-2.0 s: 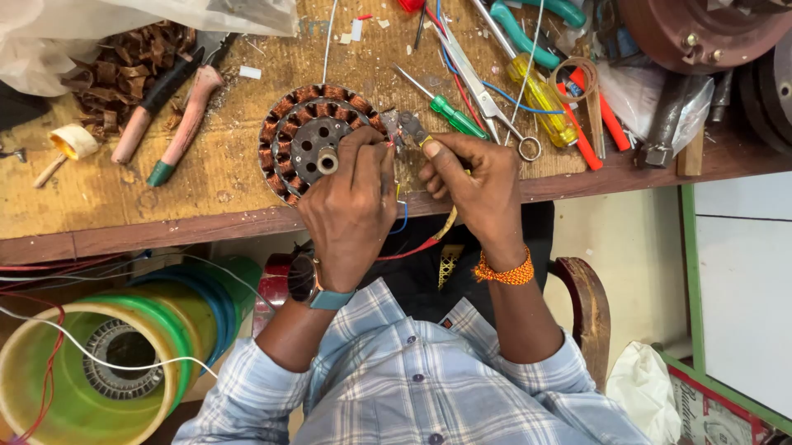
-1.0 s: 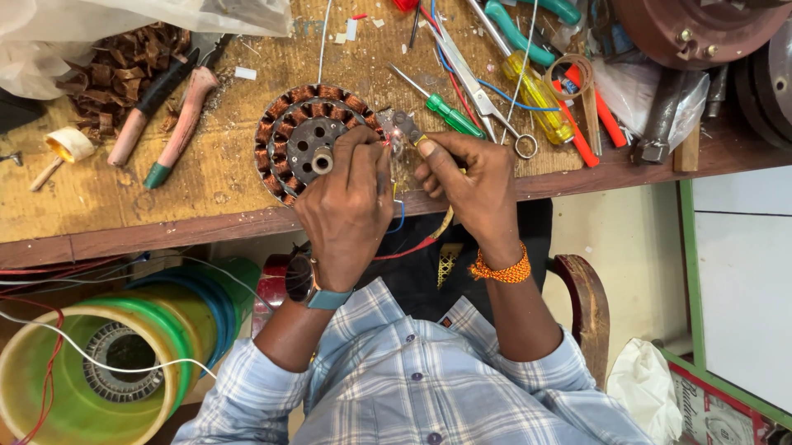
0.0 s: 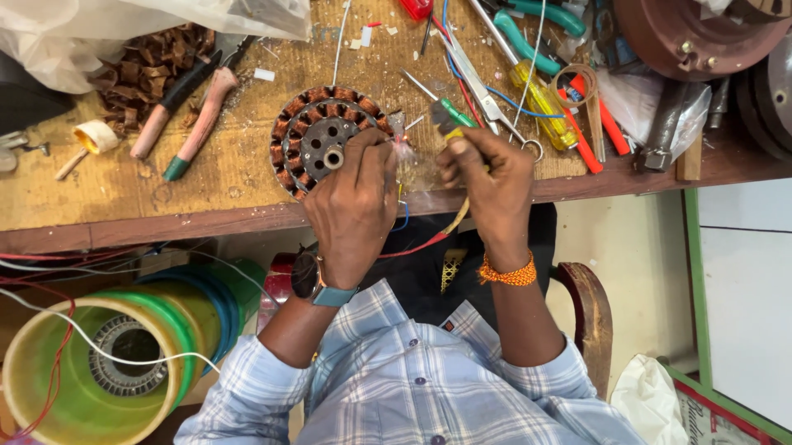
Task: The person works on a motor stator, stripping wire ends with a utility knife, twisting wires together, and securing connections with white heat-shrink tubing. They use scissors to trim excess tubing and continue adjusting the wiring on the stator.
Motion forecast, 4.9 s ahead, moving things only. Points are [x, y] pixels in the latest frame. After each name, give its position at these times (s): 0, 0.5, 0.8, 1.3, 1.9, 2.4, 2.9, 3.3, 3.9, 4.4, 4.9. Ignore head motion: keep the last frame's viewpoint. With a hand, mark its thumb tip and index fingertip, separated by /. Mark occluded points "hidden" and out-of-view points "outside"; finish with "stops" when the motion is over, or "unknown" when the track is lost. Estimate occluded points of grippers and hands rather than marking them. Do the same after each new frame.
yellow-taped tool with dark tip and cable: [452, 133] [461, 130] [460, 130] [467, 128] [469, 131] [435, 155] [430, 155] stops
thin red lead wire: [397, 143] [371, 177] stops
thin yellow lead wire: [401, 189] [401, 189] hidden hidden hidden [395, 161] stops
left hand: [393, 156]/[383, 153] [376, 197]/[364, 197] [398, 204]/[377, 195] [397, 179]/[398, 165] [395, 176]/[392, 168] [395, 167]/[387, 163] [395, 165]/[385, 166] stops
right hand: [456, 140]/[446, 132] [464, 137]/[455, 125] [463, 136]/[456, 126] [471, 135]/[461, 125] [473, 137]/[463, 129] [442, 163]/[439, 159] [436, 162]/[434, 157] stops

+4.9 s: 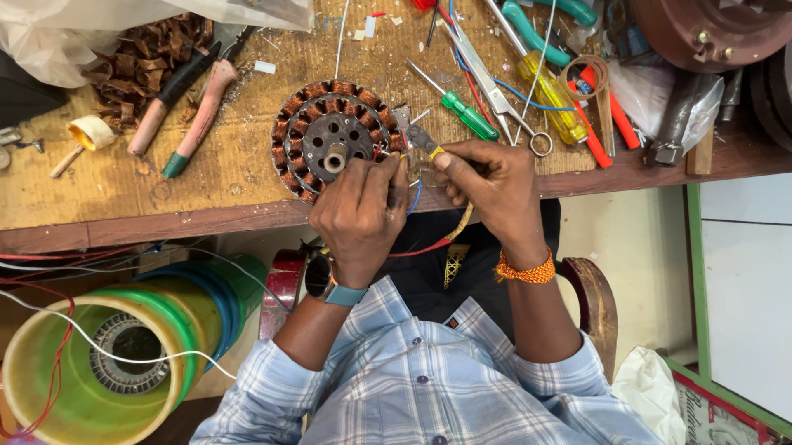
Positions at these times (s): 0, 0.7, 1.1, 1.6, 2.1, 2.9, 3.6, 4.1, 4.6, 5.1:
yellow-taped tool with dark tip and cable: [436, 152] [435, 152] [434, 152] [433, 152] [433, 152] [432, 154] [457, 136] [465, 132] [493, 130] [462, 156]
thin blue lead wire: [418, 195] [418, 195] [418, 195] [418, 195] [418, 195] [418, 195] [418, 195] [406, 195] [426, 160] [416, 160]
left hand: [401, 160]/[391, 166] [399, 160]/[389, 166] [400, 161]/[390, 162] [399, 160]/[389, 164] [402, 158]/[390, 166] [402, 162]/[388, 165] [427, 231]/[398, 213] [401, 201]/[396, 195] [427, 168]/[417, 163] [418, 165]/[411, 157]
right hand: [443, 159]/[438, 153] [440, 159]/[438, 153] [440, 159]/[438, 154] [439, 159]/[437, 153] [438, 159]/[436, 153] [440, 161]/[435, 157] [462, 145]/[456, 140] [471, 138]/[464, 138] [493, 139]/[487, 133] [464, 167]/[461, 157]

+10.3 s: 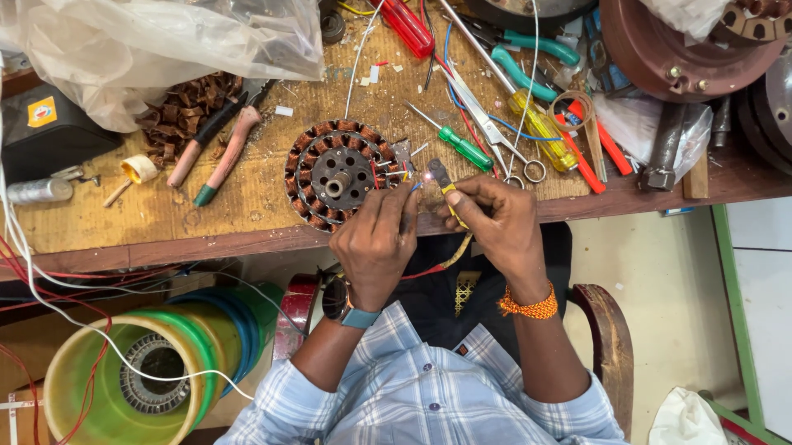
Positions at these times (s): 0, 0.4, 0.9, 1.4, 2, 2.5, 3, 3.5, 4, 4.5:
yellow-taped tool with dark tip and cable: [447, 188] [446, 189] [446, 189] [464, 176] [464, 172] [460, 171] [460, 170] [439, 147] [421, 152] [426, 162]
thin yellow lead wire: [405, 177] [405, 177] [405, 177] [405, 177] [405, 177] [398, 191] [397, 193] [401, 179] stops
thin blue lead wire: [416, 187] [416, 187] [416, 187] [408, 211] stops
left hand: [415, 193]/[406, 185] [415, 193]/[406, 185] [415, 194]/[405, 185] [405, 203]/[391, 186] [397, 215]/[379, 207] [393, 203]/[387, 196] [395, 204]/[385, 198] [396, 187]/[386, 179] stops
right hand: [451, 194]/[448, 192] [451, 195]/[448, 193] [451, 196]/[449, 194] [468, 184]/[462, 179] [469, 178]/[462, 172] [465, 177]/[460, 171] [466, 176]/[461, 171] [446, 155]/[452, 143] [413, 176]/[413, 161] [410, 174]/[417, 161]

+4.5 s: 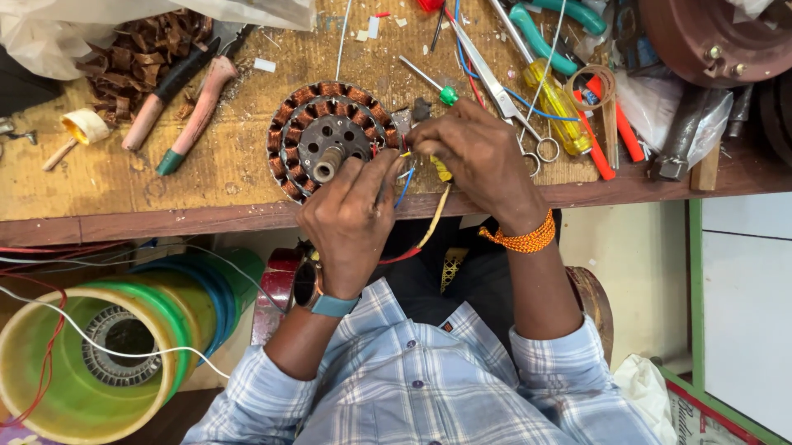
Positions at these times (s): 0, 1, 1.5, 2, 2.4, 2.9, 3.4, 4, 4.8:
yellow-taped tool with dark tip and cable: [432, 138] [475, 148] [451, 158] [444, 156] stops
thin yellow lead wire: [405, 156] [401, 160] [400, 156] [403, 155] [404, 194] stops
right hand: [414, 151]/[421, 136] [475, 158]/[470, 142] [455, 170]/[453, 162] [450, 168]/[446, 160] [449, 169]/[446, 162] stops

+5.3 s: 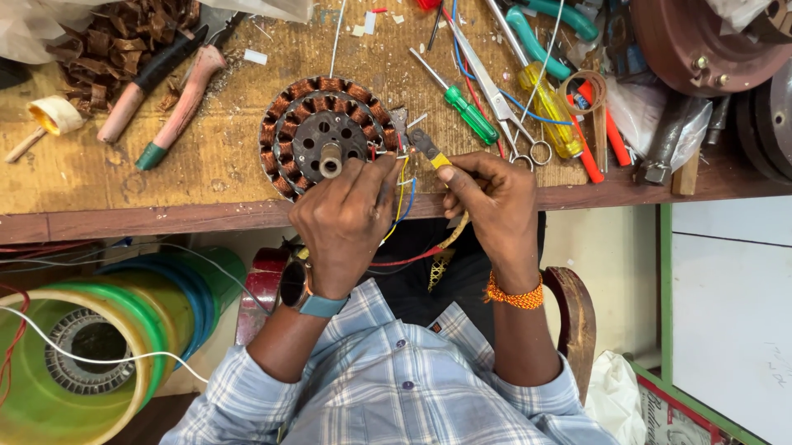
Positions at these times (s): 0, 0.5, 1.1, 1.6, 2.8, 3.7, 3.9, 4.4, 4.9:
yellow-taped tool with dark tip and cable: [439, 161] [440, 161] [439, 160] [438, 161] [438, 161] [439, 164] [449, 157] [438, 133] [426, 134]
left hand: [392, 167]/[385, 159] [393, 167]/[386, 159] [392, 171]/[385, 161] [392, 169]/[385, 163] [394, 172]/[388, 162] [392, 174]/[386, 162] [393, 171]/[382, 164] [379, 273]/[371, 265] [314, 256]/[311, 248]
right hand: [445, 172]/[442, 166] [447, 172]/[444, 168] [446, 171]/[444, 167] [445, 172]/[442, 168] [444, 173]/[443, 168] [446, 174]/[443, 172] [456, 164]/[451, 163] [476, 110]/[469, 97] [407, 176]/[410, 161]

